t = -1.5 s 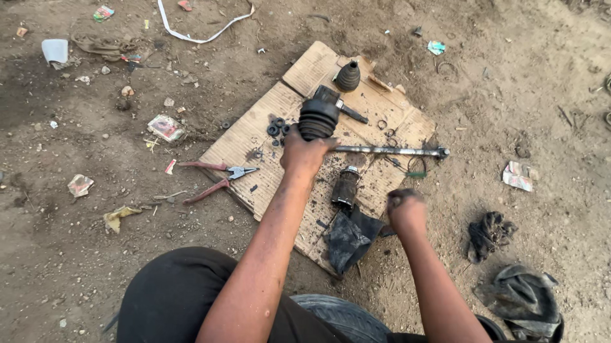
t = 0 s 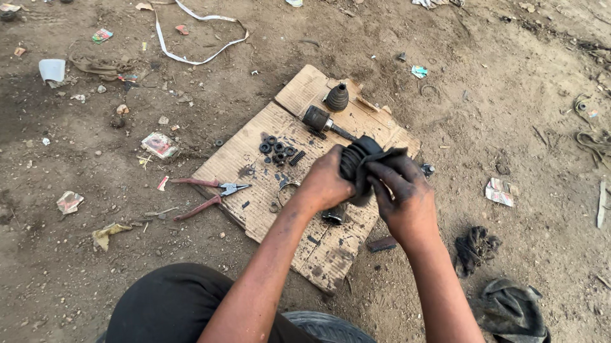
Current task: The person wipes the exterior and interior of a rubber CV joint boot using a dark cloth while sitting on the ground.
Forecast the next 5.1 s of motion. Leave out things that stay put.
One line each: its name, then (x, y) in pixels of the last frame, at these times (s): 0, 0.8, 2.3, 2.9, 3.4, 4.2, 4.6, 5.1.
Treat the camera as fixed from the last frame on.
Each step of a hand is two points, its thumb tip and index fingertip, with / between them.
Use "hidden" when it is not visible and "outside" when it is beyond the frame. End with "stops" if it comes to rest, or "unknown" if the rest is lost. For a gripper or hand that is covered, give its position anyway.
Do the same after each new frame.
large black ribbed rubber CV boot: (359, 158) (359, 155) (367, 156) (373, 158) (382, 167) (372, 155) (366, 156) (364, 160)
dark wiping cloth: (376, 171) (389, 192) (376, 182) (376, 184) (377, 203) (365, 215) (383, 175) (379, 179)
left hand: (361, 188)/(346, 162) (352, 188)/(338, 146) (369, 176)/(344, 140) (370, 187)/(351, 141) (364, 198)/(363, 150) (374, 177)/(348, 140) (368, 178)/(344, 140) (370, 180)/(344, 149)
right hand: (377, 183)/(374, 165) (442, 160)/(443, 155) (379, 171)/(384, 166) (384, 172)/(391, 160) (391, 181)/(395, 176) (383, 170)/(393, 166) (380, 172)/(386, 164) (379, 174)/(379, 165)

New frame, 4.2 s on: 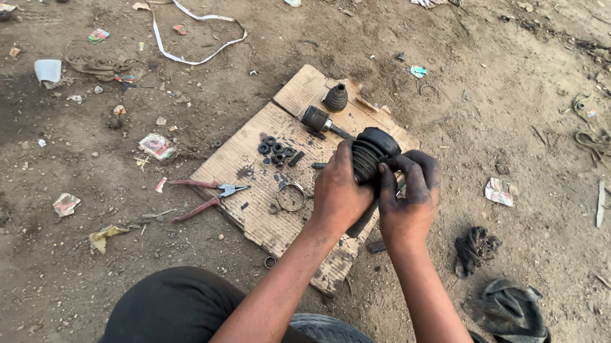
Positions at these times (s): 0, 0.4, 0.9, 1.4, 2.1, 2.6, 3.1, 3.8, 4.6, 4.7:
large black ribbed rubber CV boot: (372, 154) (366, 155) (364, 159) (366, 152) (357, 151) (375, 159) (363, 164) (362, 158) (351, 168) (351, 170)
dark wiping cloth: (366, 214) (383, 174) (379, 179) (352, 212) (344, 208) (349, 221) (351, 215) (347, 218) (343, 215) (341, 219)
left hand: (373, 176)/(348, 139) (368, 177)/(344, 139) (370, 180)/(344, 148) (375, 181)/(349, 126) (367, 174)/(347, 130) (376, 188)/(365, 124) (366, 186)/(351, 133) (361, 185)/(351, 133) (353, 194)/(339, 143) (358, 195)/(339, 144)
right hand: (383, 169)/(393, 165) (380, 171)/(386, 163) (379, 173)/(379, 164) (388, 167)/(393, 160) (378, 173)/(379, 163) (396, 171)/(394, 169) (384, 168)/(381, 168) (379, 171)/(376, 168) (367, 173)/(363, 172) (368, 172)/(363, 171)

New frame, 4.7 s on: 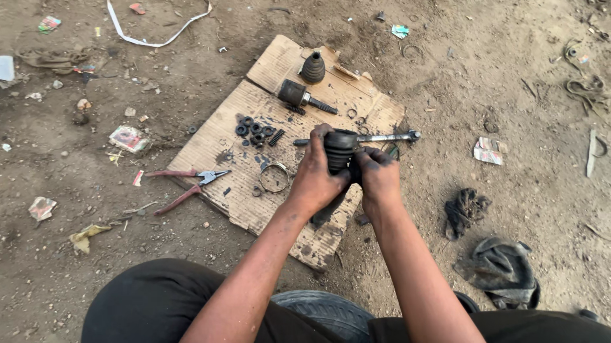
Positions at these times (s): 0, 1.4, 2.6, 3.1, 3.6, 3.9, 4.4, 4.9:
large black ribbed rubber CV boot: (339, 151) (344, 151) (329, 141) (342, 139) (333, 140) (331, 151) (326, 165) (339, 161)
dark wiping cloth: (333, 202) (336, 207) (341, 197) (340, 185) (336, 196) (326, 203) (327, 213) (330, 211)
left hand: (348, 175)/(324, 123) (346, 173)/(325, 121) (344, 164)/(317, 114) (349, 168)/(335, 112) (344, 165)/(330, 122) (336, 173)/(323, 139) (337, 184)/(328, 161) (337, 189)/(331, 139)
right hand: (358, 151)/(353, 150) (354, 161)/(352, 160) (372, 148)/(371, 147) (362, 153)/(363, 143) (365, 168)/(349, 143) (364, 179)/(343, 152) (349, 191)/(333, 161) (352, 191)/(328, 152)

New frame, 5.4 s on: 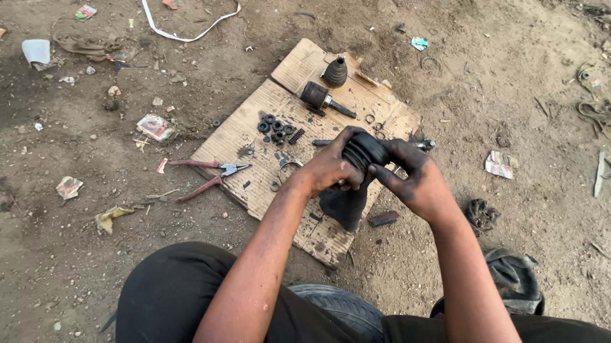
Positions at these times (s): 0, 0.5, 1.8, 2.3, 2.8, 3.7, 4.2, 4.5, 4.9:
large black ribbed rubber CV boot: (364, 153) (362, 168) (366, 154) (365, 163) (365, 165) (367, 155) (373, 157) (371, 150) (372, 156)
dark wiping cloth: (345, 204) (334, 214) (333, 209) (336, 216) (340, 214) (341, 210) (345, 209) (353, 209) (347, 208)
left hand: (354, 183)/(359, 130) (351, 199)/(355, 137) (354, 187)/(365, 126) (352, 196)/(349, 132) (356, 195)/(352, 136) (360, 189)/(351, 121) (370, 192)/(369, 126) (361, 185)/(362, 120) (360, 180)/(380, 137)
right hand: (372, 172)/(375, 150) (367, 185)/(370, 168) (374, 174)/(375, 158) (371, 180)/(372, 162) (371, 156)/(376, 158) (377, 166)/(383, 153) (372, 150)/(382, 151) (367, 152)/(377, 132) (379, 158)/(384, 135)

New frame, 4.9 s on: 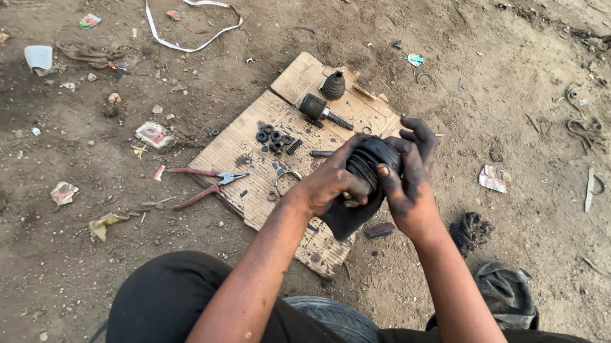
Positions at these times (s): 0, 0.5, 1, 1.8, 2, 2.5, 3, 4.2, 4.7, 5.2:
large black ribbed rubber CV boot: (372, 166) (406, 169) (402, 165) (412, 253) (392, 215) (356, 149) (366, 151) (347, 143) (340, 139) (331, 136)
dark wiping cloth: (347, 217) (371, 229) (352, 230) (361, 218) (386, 282) (358, 277) (348, 268) (380, 177) (355, 189) (349, 197)
left hand: (360, 189)/(380, 146) (386, 199)/(414, 145) (387, 186)/(394, 143) (415, 282)/(409, 267) (382, 243)/(380, 193) (343, 187)/(349, 121) (362, 189)/(373, 121) (316, 135)/(358, 139) (312, 131)/(355, 142) (327, 140)/(337, 132)
right hand: (380, 167)/(385, 144) (422, 201)/(461, 136) (434, 186)/(462, 127) (386, 169)/(424, 117) (423, 159)/(468, 108) (362, 217)/(368, 205) (345, 257)/(350, 252) (392, 160)/(406, 148) (364, 177)/(374, 165) (348, 197)/(351, 187)

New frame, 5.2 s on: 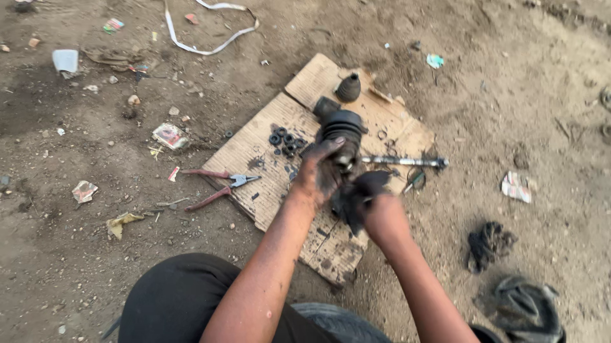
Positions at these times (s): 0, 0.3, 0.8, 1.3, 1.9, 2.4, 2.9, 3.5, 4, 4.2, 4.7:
large black ribbed rubber CV boot: (342, 136) (331, 140) (342, 157) (338, 158) (338, 159) (337, 157) (341, 157) (346, 156) stops
dark wiping cloth: (359, 199) (338, 212) stops
green-handled screwdriver: (414, 182) (414, 182) (414, 182) (407, 175) (395, 188) (365, 253) (372, 244) (376, 226) (388, 237) (392, 228) (379, 217)
left hand: (337, 141)/(348, 133) (331, 152)/(338, 126) (317, 127)/(349, 126) (314, 129)/(349, 133) (319, 133)/(350, 133) (326, 138)/(339, 130) (337, 140)/(343, 134) (348, 142)/(347, 134) (348, 140)/(346, 134) (350, 141)/(346, 135) (334, 135)/(339, 132)
right hand: (357, 198)/(361, 189) (390, 219)/(403, 222) (420, 196)/(412, 181) (426, 188)/(405, 180) (391, 184)/(391, 176) (365, 185)/(362, 180) (368, 182)/(366, 178) (370, 174)/(366, 175) (376, 175)/(368, 181) (371, 178)/(365, 181) (370, 176)/(365, 178)

